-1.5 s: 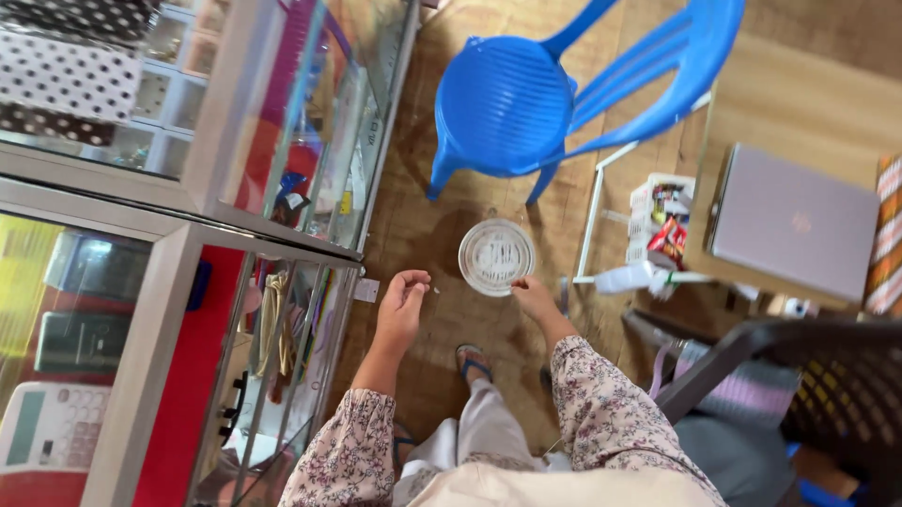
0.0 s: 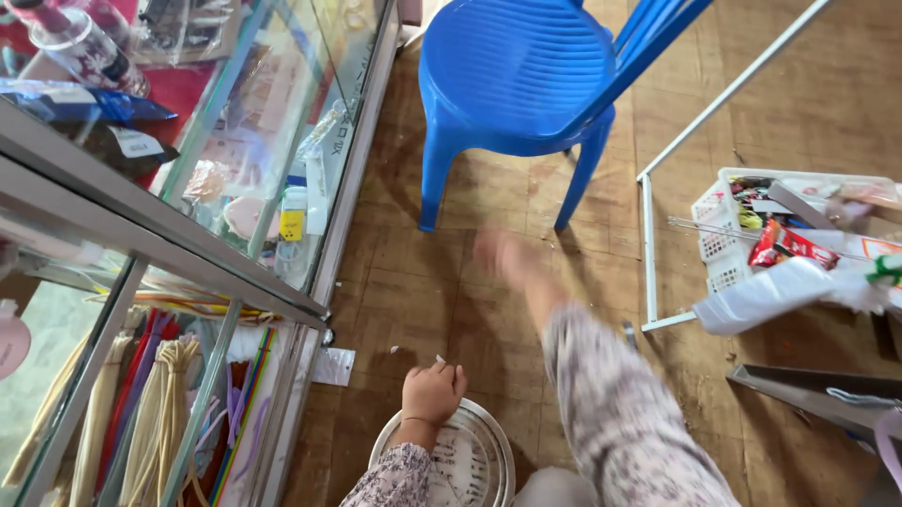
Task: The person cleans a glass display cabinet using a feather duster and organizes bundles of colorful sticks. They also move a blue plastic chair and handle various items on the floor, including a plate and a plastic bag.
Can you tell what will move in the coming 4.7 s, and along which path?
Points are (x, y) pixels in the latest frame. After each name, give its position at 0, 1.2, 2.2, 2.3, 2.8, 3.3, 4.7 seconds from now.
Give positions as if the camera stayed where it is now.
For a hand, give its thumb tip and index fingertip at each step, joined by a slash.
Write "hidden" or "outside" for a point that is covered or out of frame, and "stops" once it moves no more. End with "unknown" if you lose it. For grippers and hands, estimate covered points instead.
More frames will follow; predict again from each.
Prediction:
blue plastic chair: (519, 63) (539, 243) (510, 306) stops
tan, gray and purple pipe cleaner bunch: (169, 415) (169, 415) (173, 428) (178, 423) (186, 424) (190, 428) (363, 450)
left hand: (459, 368)/(451, 377) (427, 372)/(421, 383) (197, 428)/(142, 426) (197, 427)/(145, 425) (198, 430)/(150, 432) (191, 444)/(154, 461) outside/(285, 480)
right hand: (493, 234)/(487, 225) (648, 272)/(628, 268) (352, 437)/(342, 432) (358, 427)/(349, 423) (357, 424)/(348, 419) (364, 427)/(357, 422) (321, 438)/(314, 439)

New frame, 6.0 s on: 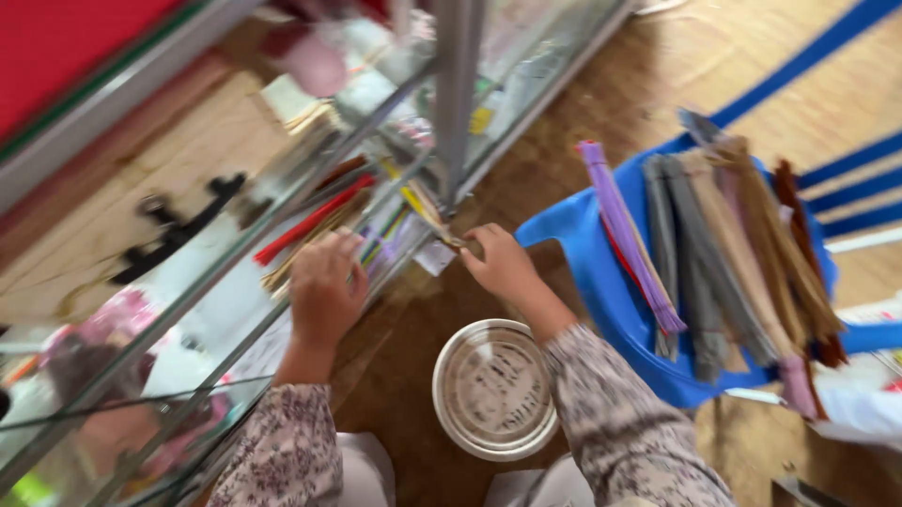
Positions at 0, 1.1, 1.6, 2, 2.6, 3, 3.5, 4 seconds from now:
red, brown and yellow pipe cleaner bunch: (321, 221) (347, 211) (341, 212) (357, 220) (472, 267) (724, 229) (729, 213) (729, 213)
beige and brown pipe cleaner bunch: (282, 176) (282, 176) (282, 176) (282, 176) (282, 176) (282, 176) (282, 176) (325, 196)
left hand: (358, 264)/(355, 238) (317, 257)/(295, 232) (319, 258)/(293, 234) (322, 259)/(297, 243) (314, 264)/(295, 237) (313, 262)/(290, 233) (325, 286)/(302, 235) (322, 280)/(304, 239)
right hand: (464, 251)/(468, 237) (336, 232)/(321, 208) (337, 230)/(335, 209) (348, 220)/(346, 214) (486, 276)/(482, 246) (705, 254)/(762, 204) (506, 279)/(513, 260) (338, 227)/(318, 195)

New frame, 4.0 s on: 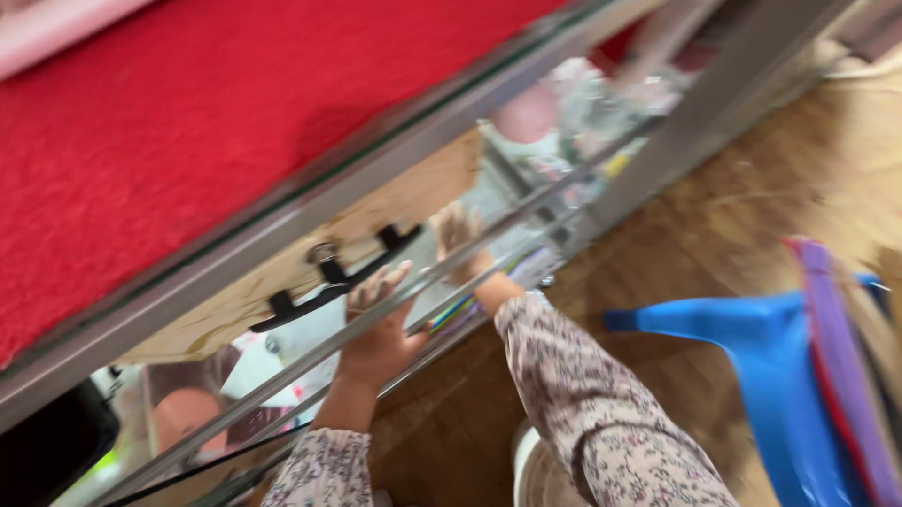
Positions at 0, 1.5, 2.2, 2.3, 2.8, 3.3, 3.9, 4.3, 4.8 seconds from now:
beige and brown pipe cleaner bunch: (445, 228) (464, 275) outside outside outside stops
thin rainbow pipe cleaner bunch: (458, 310) (458, 310) (458, 310) (458, 310) (458, 310) (473, 294) (480, 272) (477, 284) (484, 290)
right hand: (442, 257)/(432, 221) (460, 278)/(459, 261) outside outside (571, 354)/(572, 338) (493, 286)/(484, 283) (462, 307)/(453, 298) (462, 282)/(455, 277) (512, 279)/(503, 275)

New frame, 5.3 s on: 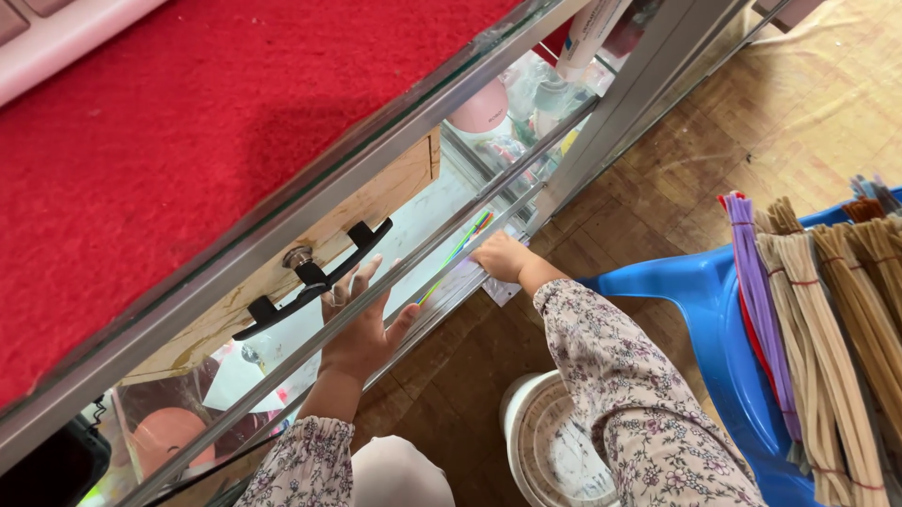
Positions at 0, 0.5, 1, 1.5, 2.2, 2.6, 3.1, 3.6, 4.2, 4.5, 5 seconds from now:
thin rainbow pipe cleaner bunch: (459, 253) (485, 243) (456, 210) (467, 253) (389, 312) (398, 297) (723, 327) (897, 283) (795, 313) stops
left hand: (417, 308)/(394, 266) (415, 308)/(390, 275) (414, 306)/(393, 266) (416, 309)/(390, 271) (411, 308)/(393, 261) (408, 307)/(392, 263) (400, 307)/(385, 262) (377, 284)/(366, 250) (760, 414)/(771, 358) outside unknown
right hand: (481, 259)/(471, 254) (476, 256)/(477, 256) (461, 228)/(464, 221) (498, 280)/(501, 274) (423, 316)/(406, 304) (439, 318)/(435, 314) (805, 448)/(828, 418) outside outside outside unknown

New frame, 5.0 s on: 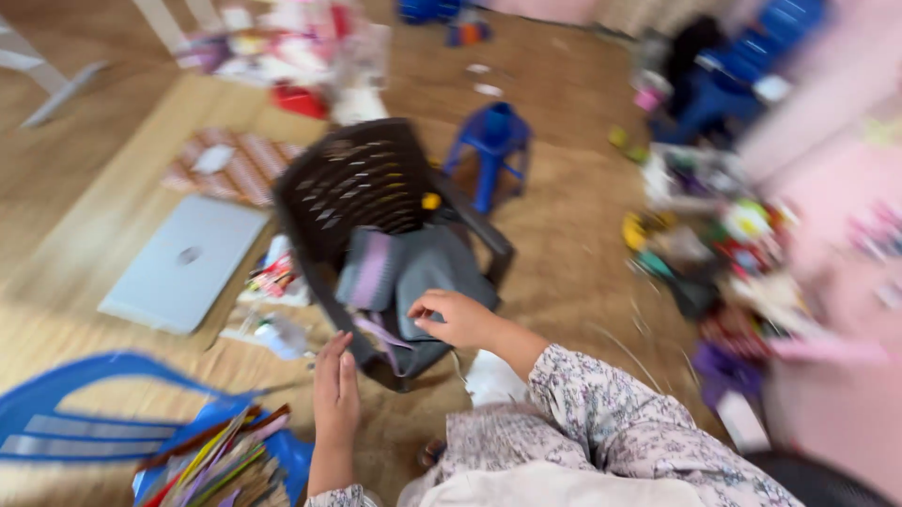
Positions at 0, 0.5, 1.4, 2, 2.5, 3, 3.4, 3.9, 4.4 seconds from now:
left hand: (347, 360)/(348, 341) (447, 375)/(454, 361) (526, 349)/(530, 342) (483, 337)/(483, 325) (547, 323)/(549, 313) (675, 330)/(681, 329) (641, 287)/(649, 290) (641, 262)/(648, 264) (749, 259)/(757, 260)
right hand: (419, 328)/(415, 319) (534, 409)/(533, 403) (627, 376)/(624, 384) (551, 347)/(549, 343) (620, 356)/(616, 353) (703, 413)/(700, 411) (708, 416)/(706, 418) (700, 372)/(697, 375) (857, 342)/(856, 344)

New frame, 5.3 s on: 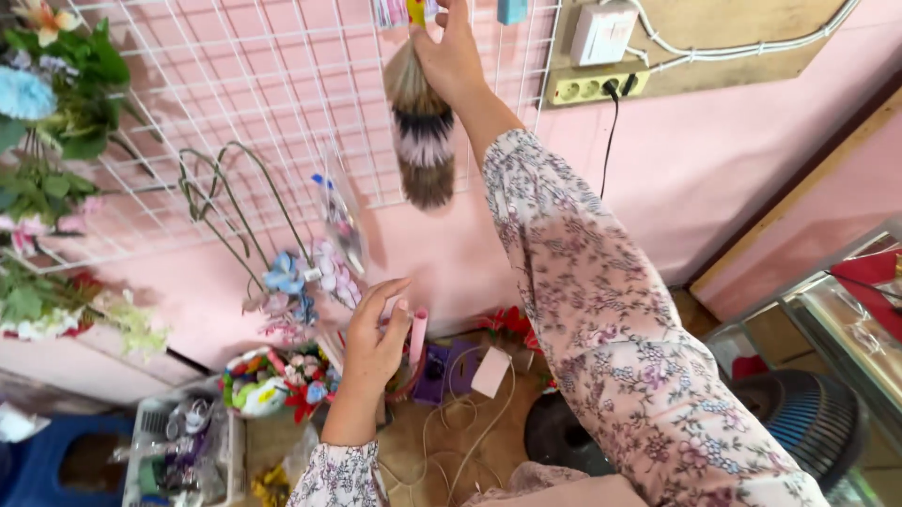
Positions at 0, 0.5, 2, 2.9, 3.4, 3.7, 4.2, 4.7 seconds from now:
feather duster with yellow handle: (421, 120) (430, 139) hidden hidden hidden hidden hidden hidden
left hand: (404, 306)/(406, 283) (403, 277)/(411, 260) outside outside outside outside outside outside
right hand: (412, 22)/outside (412, 4)/outside outside outside outside outside outside outside

